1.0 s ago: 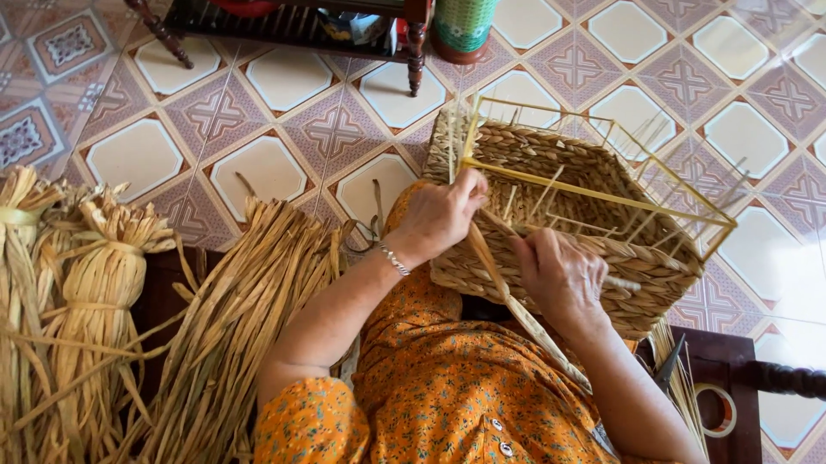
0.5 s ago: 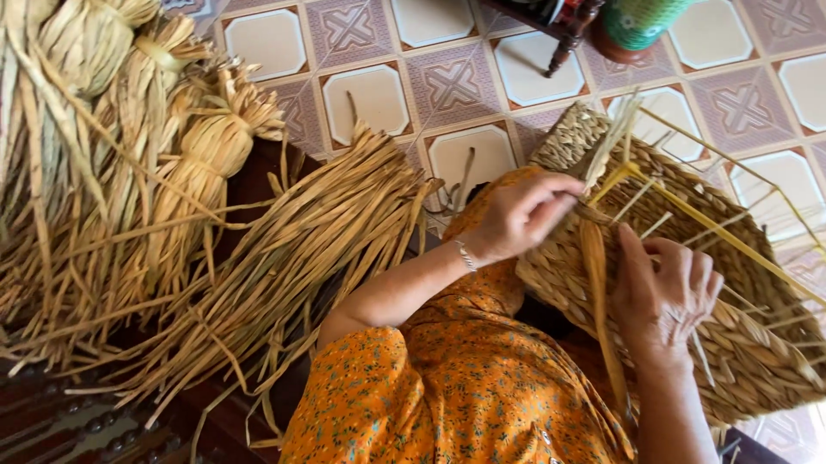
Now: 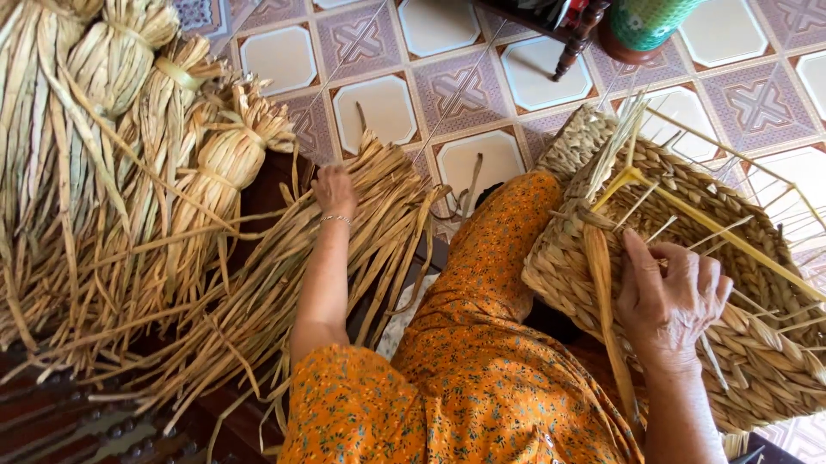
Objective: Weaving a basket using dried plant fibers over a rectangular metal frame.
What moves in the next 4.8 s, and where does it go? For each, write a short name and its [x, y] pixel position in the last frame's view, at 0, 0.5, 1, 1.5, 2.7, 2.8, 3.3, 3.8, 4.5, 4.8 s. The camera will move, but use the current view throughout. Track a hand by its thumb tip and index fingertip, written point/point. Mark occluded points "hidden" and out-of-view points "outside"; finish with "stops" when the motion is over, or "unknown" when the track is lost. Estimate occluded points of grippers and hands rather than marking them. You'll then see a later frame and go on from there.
woven basket on rectangular metal frame: [678, 264] [716, 276] [725, 272] [737, 283] [743, 278] [736, 282] [755, 282] [762, 284] [752, 288] [753, 297]
long dried plant fiber strand: hidden [428, 271] [611, 361] hidden [810, 419] [806, 422] outside [738, 431] [800, 390] [794, 416]
left hand: [349, 187]/[343, 177] [441, 206]/[444, 202] [593, 280]/[593, 273] [615, 232]/[615, 224] [629, 232]/[637, 220] [618, 234]/[621, 223] [611, 279]/[639, 255] [631, 264]/[667, 229] [637, 257]/[630, 254] [645, 234]/[637, 236]
right hand: [635, 256]/[628, 238] [632, 267]/[639, 255] [778, 342]/[737, 327] outside [591, 307]/[631, 295] [610, 314]/[636, 296] [705, 266]/[706, 256] [701, 261]/[701, 265] [675, 268]/[707, 299] [676, 292]/[692, 313]

